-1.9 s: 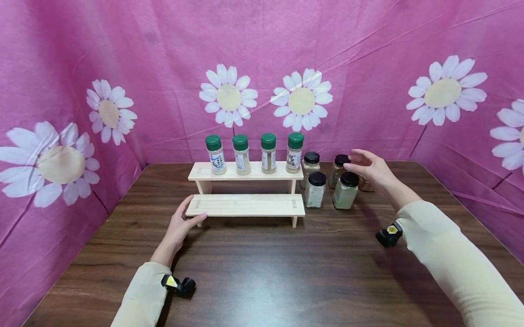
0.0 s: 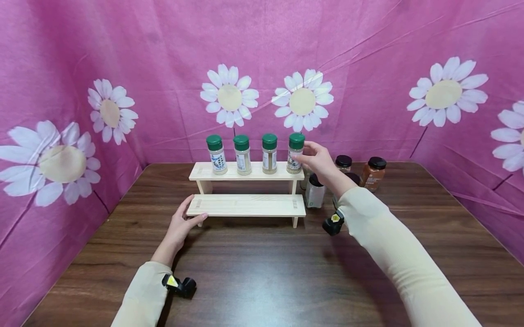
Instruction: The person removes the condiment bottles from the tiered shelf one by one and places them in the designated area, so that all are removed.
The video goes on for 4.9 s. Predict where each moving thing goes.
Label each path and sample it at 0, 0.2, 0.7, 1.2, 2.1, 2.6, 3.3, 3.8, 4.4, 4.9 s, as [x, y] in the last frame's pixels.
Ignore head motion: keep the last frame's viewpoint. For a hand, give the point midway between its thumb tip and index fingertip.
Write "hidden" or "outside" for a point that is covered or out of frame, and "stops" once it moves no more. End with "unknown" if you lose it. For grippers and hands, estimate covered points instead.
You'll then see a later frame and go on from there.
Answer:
green-capped spice bottle with dark-printed label: [296, 153] [295, 153] [296, 154] [302, 151] [331, 152] [359, 151] [382, 163] [384, 177] [385, 186] [382, 191]
right hand: [301, 149] [300, 149] [301, 148] [307, 145] [337, 147] [366, 147] [391, 160] [397, 176] [395, 185] [392, 190]

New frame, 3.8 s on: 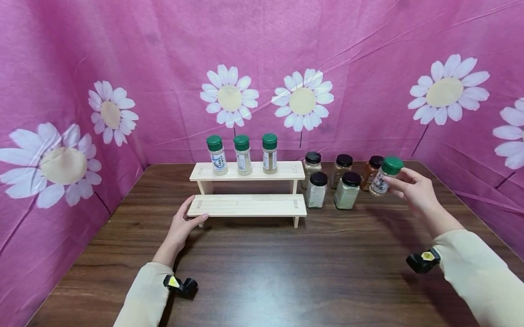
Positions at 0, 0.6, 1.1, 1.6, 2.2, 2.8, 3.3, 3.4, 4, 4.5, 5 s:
green-capped spice bottle with dark-printed label: [386, 176] [386, 185] [383, 190] stops
right hand: [398, 175] [396, 184] [393, 189] [392, 190] [392, 192] [392, 192] [393, 188] [394, 187] [399, 176] [398, 164] [392, 155]

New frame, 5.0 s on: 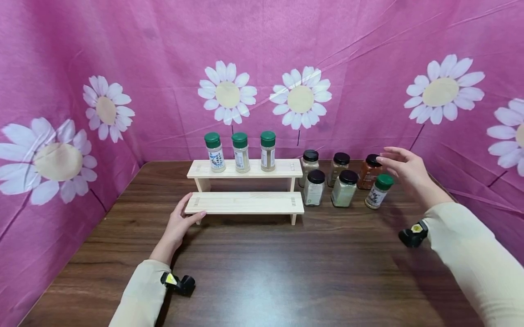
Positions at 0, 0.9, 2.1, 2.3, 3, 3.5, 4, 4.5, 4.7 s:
right hand: [389, 153] [351, 141] [300, 144] [294, 146] [277, 150] [271, 149] [271, 149] [277, 149] [280, 148]

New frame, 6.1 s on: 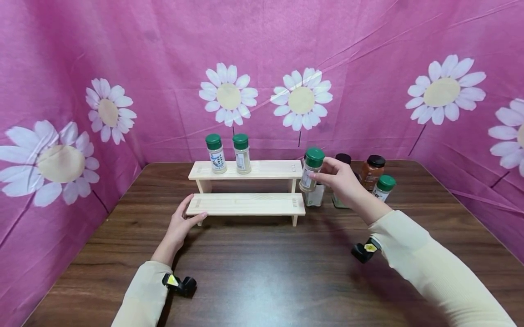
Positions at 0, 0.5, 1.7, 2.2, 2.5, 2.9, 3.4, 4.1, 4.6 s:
green-capped bottle of brownish spice: [311, 170] [322, 182] [322, 205] [321, 207] [320, 208] [321, 209] [320, 209] [319, 205] [319, 205]
right hand: [315, 168] [326, 181] [327, 206] [325, 208] [324, 209] [324, 210] [325, 207] [325, 195] [321, 181]

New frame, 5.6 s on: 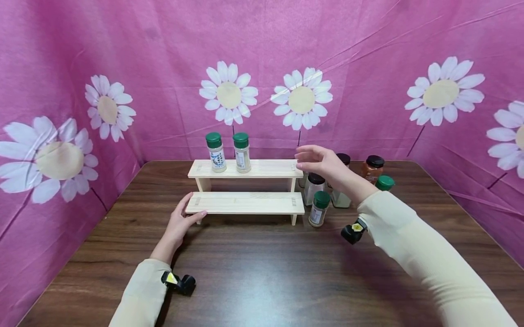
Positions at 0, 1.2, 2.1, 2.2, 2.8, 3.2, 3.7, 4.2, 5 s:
green-capped bottle of pale spice: [242, 153] [242, 153] [242, 153] [242, 153] [240, 155] [243, 159] [261, 162] [281, 163] [325, 166]
right hand: [302, 157] [254, 145] [244, 146] [243, 147] [241, 149] [244, 153] [262, 157] [285, 158] [329, 160]

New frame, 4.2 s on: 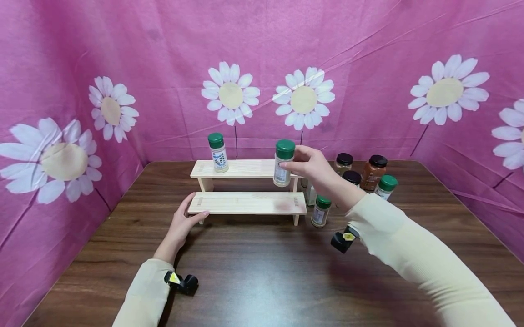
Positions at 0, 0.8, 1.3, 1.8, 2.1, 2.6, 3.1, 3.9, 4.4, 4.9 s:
green-capped bottle of pale spice: [283, 163] [327, 166] [352, 173] [360, 189] [359, 197] [357, 204] [359, 209] stops
right hand: [287, 158] [331, 160] [360, 170] [369, 185] [368, 194] [366, 201] [366, 205] [365, 208] unknown

